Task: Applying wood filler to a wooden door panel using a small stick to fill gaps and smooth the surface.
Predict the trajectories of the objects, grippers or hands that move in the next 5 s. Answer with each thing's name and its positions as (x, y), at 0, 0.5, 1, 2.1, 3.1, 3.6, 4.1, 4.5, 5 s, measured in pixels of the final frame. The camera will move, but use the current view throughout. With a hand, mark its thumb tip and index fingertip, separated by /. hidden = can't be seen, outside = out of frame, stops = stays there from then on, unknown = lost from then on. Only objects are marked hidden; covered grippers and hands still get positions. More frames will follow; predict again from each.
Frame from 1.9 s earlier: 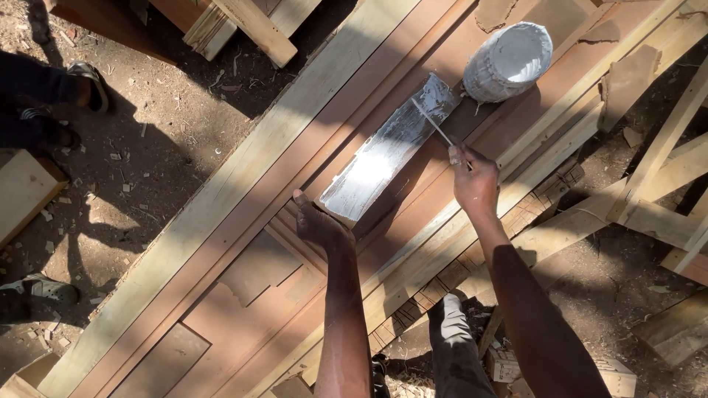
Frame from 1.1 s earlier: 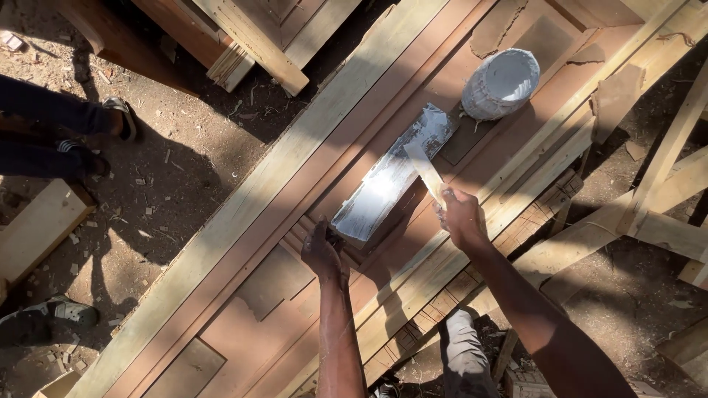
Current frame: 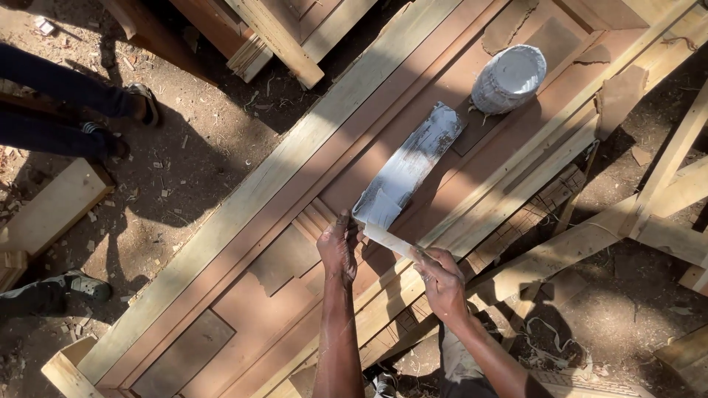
flat wooden spreader stick: (394, 243) (465, 251) (479, 185) (438, 124) (458, 123) (465, 128) (462, 128) (466, 127) (432, 137)
long rectangular brown board strip: (407, 166) (404, 125) (392, 152) (384, 147) (394, 137) (397, 150) (389, 159) (382, 166) (380, 162)
left hand: (348, 209)/(353, 220) (326, 180)/(335, 178) (348, 221)/(348, 219) (340, 214)/(344, 211) (419, 144)/(415, 126) (422, 148)/(441, 102) unknown
right hand: (414, 265)/(411, 255) (483, 286)/(485, 268) (484, 212)/(474, 205) (449, 131)/(443, 126) (462, 147)/(458, 147) (465, 152)/(464, 155) (467, 149)/(460, 154) (469, 148)/(460, 152) (449, 152)/(444, 157)

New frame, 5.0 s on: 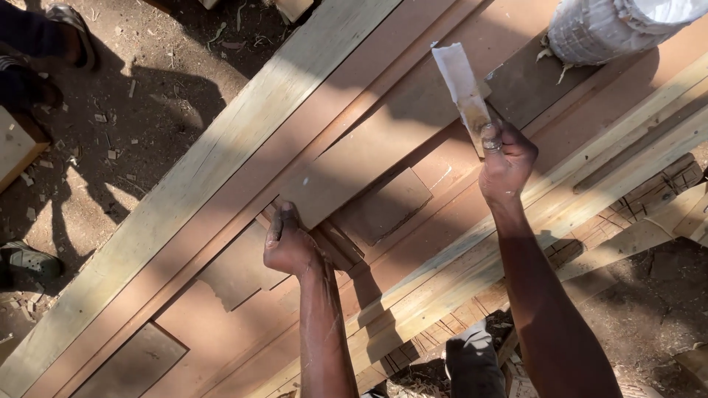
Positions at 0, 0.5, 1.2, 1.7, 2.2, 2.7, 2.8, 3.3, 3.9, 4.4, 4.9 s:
flat wooden spreader stick: (465, 97) (446, 70) (530, 65) (516, 89) outside outside outside (461, 3) (461, 3) (442, 29) (471, 32)
white plastic filler jar: (614, 24) (614, 24) (614, 24) (614, 24) outside outside outside (392, 58) (399, 73) (399, 73) (416, 67)
long rectangular brown board strip: (382, 142) (396, 109) (419, 101) (366, 143) stops
long rectangular brown board strip: (542, 75) (542, 75) (542, 75) (542, 75) (542, 75) (542, 75) (542, 75) (609, 5) (604, 124) (560, 121) (560, 121)
left hand: (288, 202)/(282, 207) (312, 202)/(301, 188) (466, 55)/(486, 28) (398, 90)/(410, 63) (660, 47)/outside (592, 61)/outside (572, 49)/outside (441, 70)/(355, 47) (455, 167)/(474, 183) (402, 156)/(377, 153) (433, 90)/(404, 84)
right hand: (488, 123)/(480, 130) (476, 94)/(474, 114) (515, 95)/(516, 112) (528, 125)/(515, 138) outside outside outside (545, 64)/(536, 11) (587, 155)/(597, 166) (448, 61)/(468, 33) (492, 55)/(476, 53)

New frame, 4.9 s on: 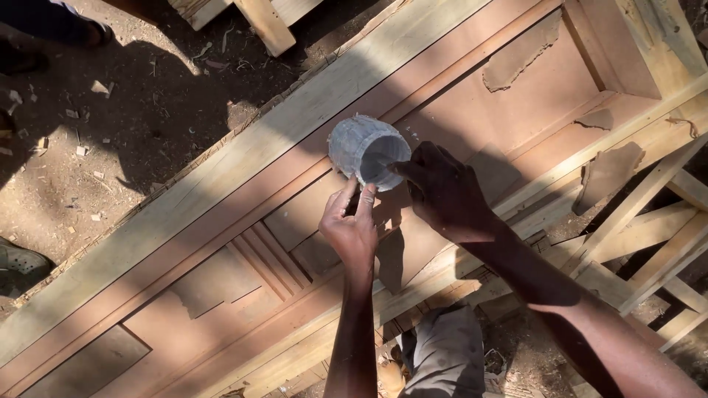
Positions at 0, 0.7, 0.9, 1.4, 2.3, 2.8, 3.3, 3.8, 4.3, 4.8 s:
flat wooden spreader stick: (392, 168) (421, 166) (423, 175) (476, 236) (521, 187) (492, 223) (465, 199) (415, 155) (418, 193) (472, 246)
white plastic filler jar: (368, 154) (380, 152) (374, 162) (355, 162) (355, 162) (355, 162) (356, 160) (379, 156) (389, 166) (340, 179)
left hand: (372, 184)/(355, 174) (388, 190)/(374, 180) (375, 198)/(358, 188) (328, 225)/(320, 221) (379, 247)/(391, 266) (380, 252)/(388, 256) (389, 187)/(318, 161) (400, 171)/(382, 147) (415, 190)/(390, 162) (372, 203)/(300, 173)
right hand: (408, 176)/(398, 172) (417, 168)/(416, 171) (438, 185)/(433, 177) (504, 257)/(507, 252) (522, 212)/(535, 212) (499, 243)/(502, 227) (499, 210)/(496, 192) (417, 173)/(417, 167) (422, 203)/(412, 189) (495, 260)/(491, 251)

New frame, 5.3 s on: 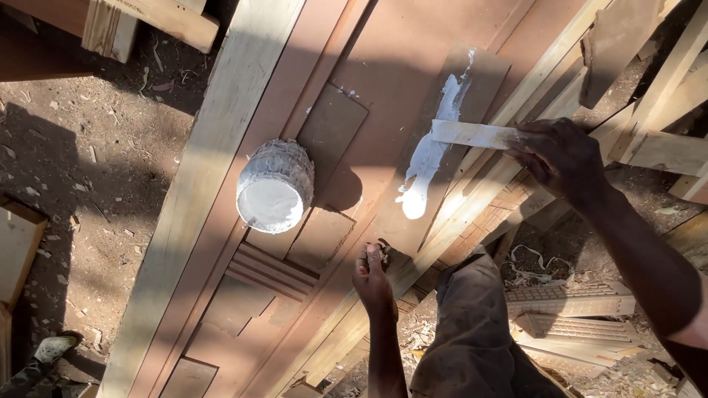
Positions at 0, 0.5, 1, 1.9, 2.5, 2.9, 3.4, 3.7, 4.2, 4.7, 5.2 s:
flat wooden spreader stick: (478, 135) (494, 83) (420, 257) (488, 93) (445, 144) (434, 189) (457, 145) (514, 51) (574, 1) (615, 85) (625, 29)
long rectangular brown board strip: (438, 149) (444, 161) (439, 156) (438, 153) (434, 148) (437, 150) (441, 150) (433, 147) (441, 139) (459, 2) (446, 31)
left hand: (370, 247)/(380, 244) (352, 236)/(365, 217) (358, 226)/(372, 214) (357, 216)/(371, 204) (354, 215)/(367, 204) (360, 219)/(374, 207) (361, 215)/(377, 200) (343, 216)/(356, 205) (366, 223)/(372, 231) (397, 136)/(403, 125) (377, 159)/(382, 150)
right hand: (511, 149)/(520, 142) (526, 95)/(522, 83) (462, 269)/(451, 267) (514, 104)/(511, 102) (486, 172)/(477, 171) (476, 215)/(458, 210) (502, 150)/(492, 150) (553, 58)/(557, 42) (591, 34)/(590, 35) (617, 126)/(629, 108) (611, 82)/(622, 54)

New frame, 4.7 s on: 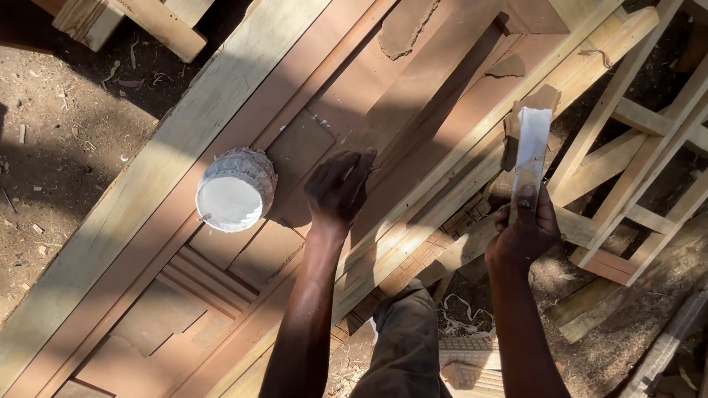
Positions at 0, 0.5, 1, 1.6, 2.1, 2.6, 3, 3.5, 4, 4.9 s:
flat wooden spreader stick: (530, 158) (535, 122) (490, 92) (491, 87) (507, 120) (277, 218) (295, 181) (319, 200) (333, 206) (380, 212)
white plastic filler jar: (236, 190) (236, 190) (236, 190) (236, 190) (236, 190) (236, 190) (260, 190) (273, 190) (263, 198) (263, 198)
long rectangular brown board strip: (426, 72) (413, 94) (417, 96) (432, 86) stops
jagged brown board scrap: (407, 24) (407, 24) (407, 24) (407, 21) (394, 130) (251, 282) (251, 282) (251, 282) (251, 282) (322, 259)
left hand: (364, 164)/(371, 155) (342, 185)/(348, 178) (357, 186)/(366, 181) (419, 46)/(396, 30) (378, 158)/(376, 153) (235, 276)/(224, 256) (223, 225)/(225, 213) (254, 233)/(249, 220) (201, 267)/(218, 255) (318, 278)/(320, 281)
right hand: (530, 189)/(538, 177) (527, 155)/(535, 137) (490, 105)/(495, 97) (489, 100)/(497, 95) (511, 141)/(508, 152) (256, 221)/(245, 217) (265, 207)/(259, 196) (294, 209)/(296, 209) (348, 217)/(354, 211) (398, 223)/(389, 230)

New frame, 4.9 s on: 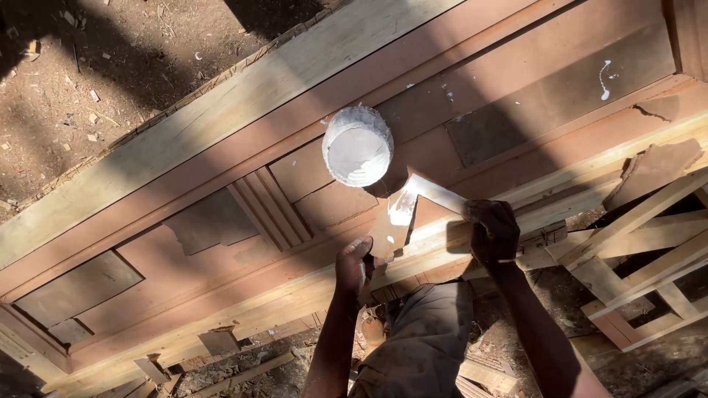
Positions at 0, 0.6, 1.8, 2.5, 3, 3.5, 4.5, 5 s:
flat wooden spreader stick: (440, 196) (439, 183) (424, 197) (410, 184) (378, 154) stops
jagged brown board scrap: (395, 221) (393, 204) (393, 203) (397, 214) (461, 174) (543, 39) (573, 17) (573, 17)
left hand: (375, 237)/(375, 240) (373, 230)/(375, 233) (368, 229)/(370, 234) (371, 237)/(376, 242) (436, 211)/(439, 217) (539, 84)/(516, 98) (576, 86)/(548, 122) (290, 262)/(280, 261)
right hand: (475, 213)/(463, 216) (454, 192)/(464, 193) (453, 204)/(459, 210) (449, 201)/(455, 203) (569, 177)/(572, 165) (567, 146)/(572, 141) (560, 144)/(557, 139) (502, 146)/(510, 139)

